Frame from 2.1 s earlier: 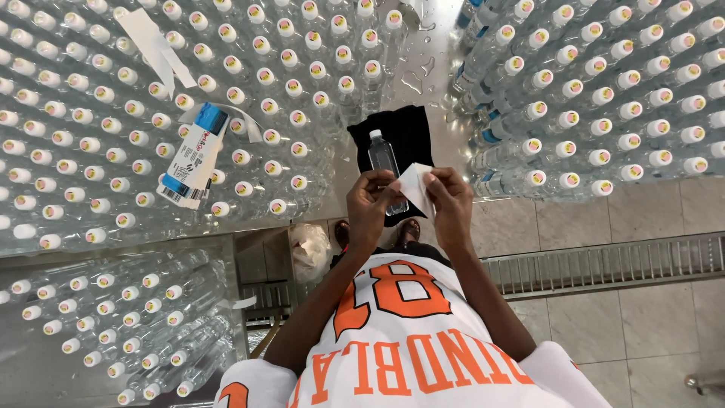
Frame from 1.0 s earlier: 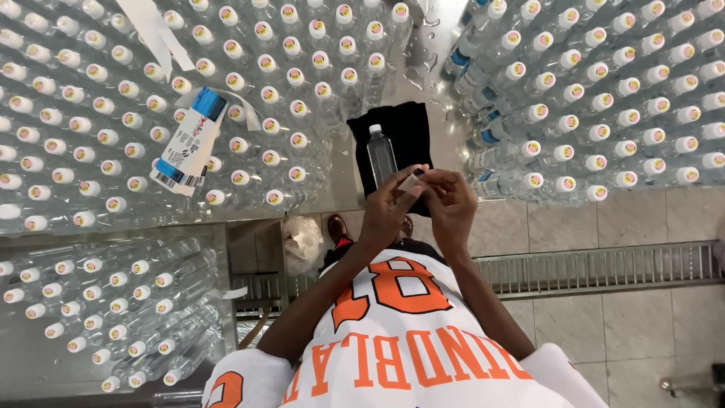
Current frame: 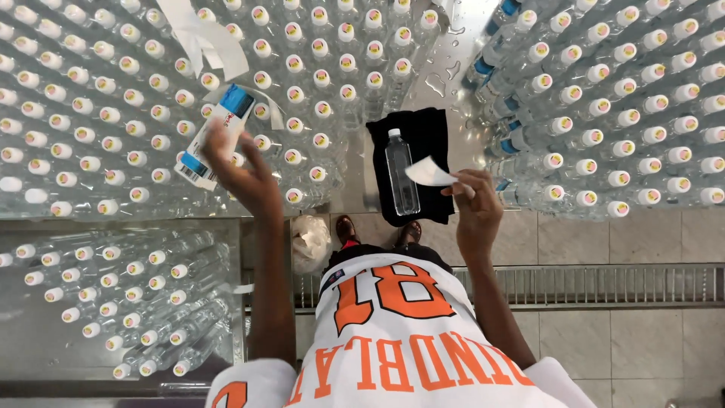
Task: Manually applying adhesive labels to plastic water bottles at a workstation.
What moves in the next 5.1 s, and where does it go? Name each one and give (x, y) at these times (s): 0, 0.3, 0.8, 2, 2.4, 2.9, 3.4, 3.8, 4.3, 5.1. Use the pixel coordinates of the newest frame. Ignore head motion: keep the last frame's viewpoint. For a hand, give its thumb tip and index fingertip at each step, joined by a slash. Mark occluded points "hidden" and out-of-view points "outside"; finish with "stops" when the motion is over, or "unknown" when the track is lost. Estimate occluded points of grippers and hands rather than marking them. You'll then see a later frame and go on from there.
clear plastic water bottle: (402, 176) (402, 176) (402, 176) (402, 176) (402, 176) (402, 176) (404, 160) (405, 170) (403, 174) (480, 183)
blue and white adhesive label: (431, 173) (385, 182) (403, 182) (403, 195) (402, 196) (402, 197) (404, 190) (426, 194) (422, 185) (441, 168)
left hand: (246, 134)/(224, 135) (377, 181)/(389, 185) (392, 179)/(386, 180) (394, 200)/(389, 206) (389, 196)/(384, 201) (390, 198)/(383, 200) (396, 197)/(390, 201) (401, 171)/(376, 161) (421, 158)/(391, 154) (456, 210)/(439, 168)
right hand: (457, 184)/(453, 183) (417, 217)/(401, 220) (467, 201)/(460, 196) (421, 191)/(427, 186) (419, 188)/(420, 189) (416, 188)/(420, 190) (401, 196)/(426, 185) (417, 212)/(453, 180) (412, 196)/(434, 168) (477, 183)/(502, 165)

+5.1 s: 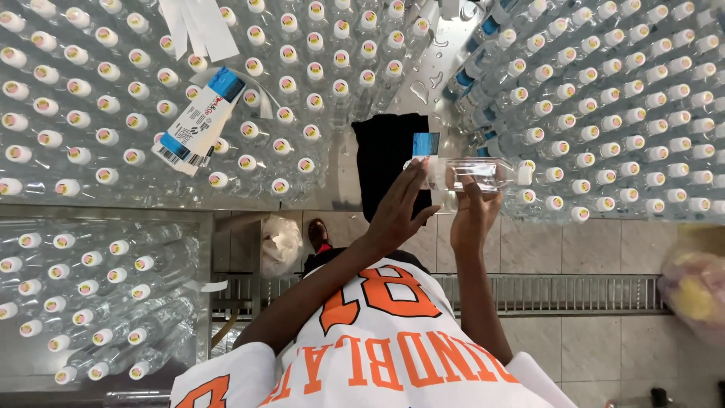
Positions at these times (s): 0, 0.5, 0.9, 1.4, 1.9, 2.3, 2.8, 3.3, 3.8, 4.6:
clear plastic water bottle: (473, 175) (453, 196) (457, 178) (496, 135) hidden hidden hidden hidden hidden hidden
clear plastic water bottle: (387, 90) (387, 90) (387, 90) (387, 90) (371, 88) (417, 107) (402, 161) (417, 145) stops
blue and white adhesive label: (431, 165) (420, 199) (433, 184) hidden hidden hidden hidden hidden hidden hidden
blue and white adhesive label: hidden hidden hidden (199, 111) (199, 111) (198, 101) (267, 113) (395, 169) (412, 172) (424, 169)
white backing paper strip: hidden hidden hidden hidden hidden hidden (275, 121) (387, 172) (401, 176) (387, 163)
left hand: (443, 206)/(429, 164) (428, 219)/(425, 179) (398, 219)/(389, 185) (336, 212)/(335, 188) (197, 75)/(196, 58) (224, 124)/(207, 101) (261, 126)/(261, 117) (384, 159)/(378, 155) (393, 163)/(397, 160) (368, 155)/(366, 153)
right hand: (462, 181)/(485, 166) (441, 210)/(464, 173) (456, 186)/(484, 158) (481, 134)/(517, 118) (371, 104)/(396, 73) (404, 118)/(455, 106) (394, 169)/(416, 158) (395, 154)/(403, 134) (400, 172)/(406, 152) (446, 180)/(440, 182)

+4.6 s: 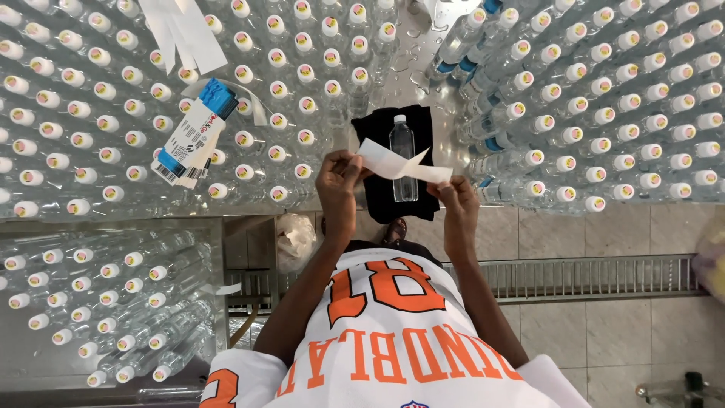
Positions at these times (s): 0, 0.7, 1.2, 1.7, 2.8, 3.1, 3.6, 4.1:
blue and white adhesive label: (417, 171) (418, 177) (396, 191) (464, 159) (408, 187) stops
white backing paper strip: (386, 161) (417, 178) (396, 187) (167, 51) (236, 66) stops
left hand: (360, 158)/(358, 156) (406, 202)/(400, 170) (383, 180)/(396, 176) (118, 66)/(67, 68) (394, 187)/(374, 155) (390, 194)/(374, 197) (390, 179)/(385, 186) (387, 183)/(383, 187)
right hand: (443, 179)/(438, 181) (440, 172)/(439, 171) (405, 192)/(404, 185) (482, 175)/(484, 169) (422, 178)/(422, 181) (421, 178)/(423, 185) stops

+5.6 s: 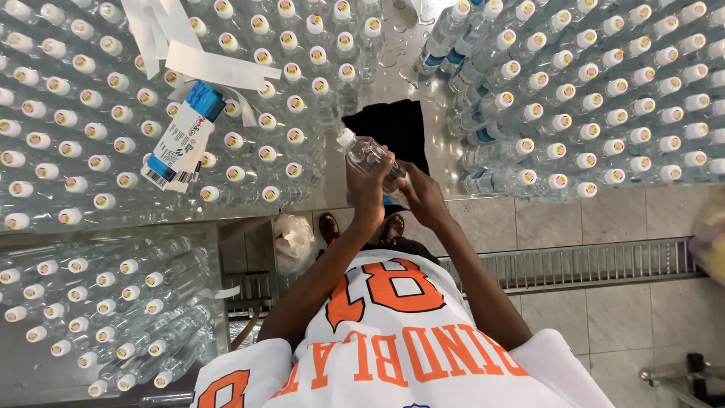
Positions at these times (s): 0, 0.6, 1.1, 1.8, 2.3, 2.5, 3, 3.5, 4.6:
clear plastic water bottle: (372, 156) (451, 148) (445, 178) (441, 87) hidden hidden hidden hidden hidden
clear plastic water bottle: (348, 94) (348, 94) (348, 94) (348, 94) (348, 94) (345, 95) (383, 104) (391, 148) (387, 155)
blue and white adhesive label: (392, 190) (404, 158) (411, 185) hidden hidden hidden hidden hidden hidden
blue and white adhesive label: hidden hidden hidden (175, 137) (175, 137) (175, 137) (181, 122) (228, 128) (396, 173)
white backing paper strip: hidden hidden hidden hidden hidden hidden hidden (232, 128) (394, 172)
left hand: (393, 154)/(366, 142) (447, 187)/(419, 138) (424, 194)/(413, 165) (364, 229)/(358, 206) (242, 186)/(246, 173) (212, 155)/(211, 138) (203, 136)/(182, 117) (226, 140)/(223, 134) (382, 162)/(386, 161)
right hand: (393, 183)/(393, 163) (418, 155)/(433, 134) (422, 188)/(447, 166) (427, 87)/(468, 72) (363, 112)/(380, 83) (337, 111)/(359, 81) (370, 118)/(418, 93) (392, 156)/(412, 146) (387, 175)/(391, 155)

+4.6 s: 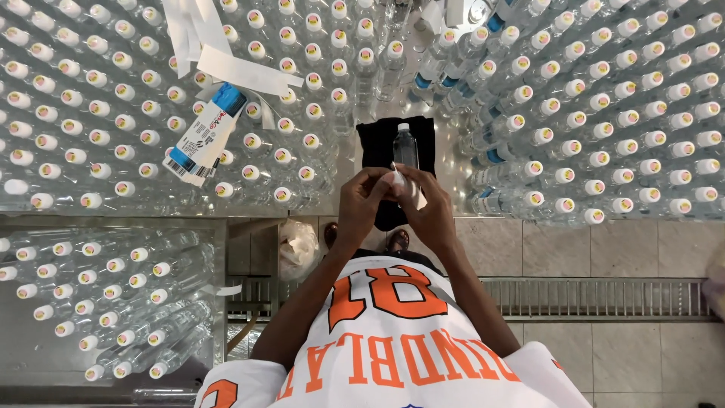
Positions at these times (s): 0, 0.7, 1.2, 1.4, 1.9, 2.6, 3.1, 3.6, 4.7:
blue and white adhesive label: (402, 185) (399, 184) (418, 181) (405, 185) (394, 178) (421, 147) (444, 147) (401, 157) (407, 189)
white backing paper strip: (401, 185) (385, 170) (418, 182) (406, 185) (384, 177) (362, 122) (180, 25) stops
left hand: (390, 174)/(394, 173) (367, 153)/(368, 149) (388, 185)/(387, 169) (409, 195)/(406, 171) (377, 164)/(387, 159) (332, 103)/(336, 103) (346, 147)/(331, 116) (390, 166)/(389, 161) (391, 193)/(389, 204)
right hand: (394, 187)/(399, 168) (418, 203)/(424, 195) (441, 175)/(446, 169) (416, 185)/(423, 180) (415, 182)/(421, 170) (451, 162)/(456, 146) (462, 164)/(461, 150) (456, 176)/(441, 172) (425, 185)/(427, 188)

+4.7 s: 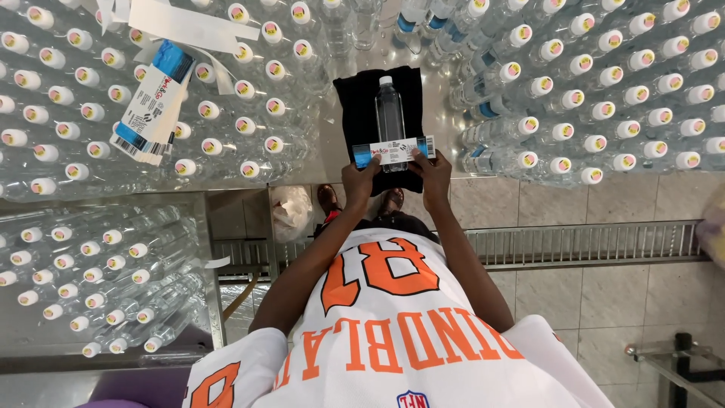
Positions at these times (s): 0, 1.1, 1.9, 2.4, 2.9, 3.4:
clear plastic water bottle: (390, 122) (368, 147) (387, 138) (438, 162) (443, 146) (487, 85)
blue and white adhesive label: (393, 152) (397, 165) (390, 152) (398, 148) (419, 154) hidden
left hand: (377, 156)/(376, 168) (384, 125)/(363, 116) (416, 154)/(391, 116) (407, 178)/(399, 145) (385, 181)/(377, 157) (285, 171)/(286, 148)
right hand: (413, 147)/(415, 150) (388, 184)/(433, 150) (407, 168)/(421, 126) (447, 148)/(472, 136) (433, 139)/(468, 118) (469, 103)/(512, 79)

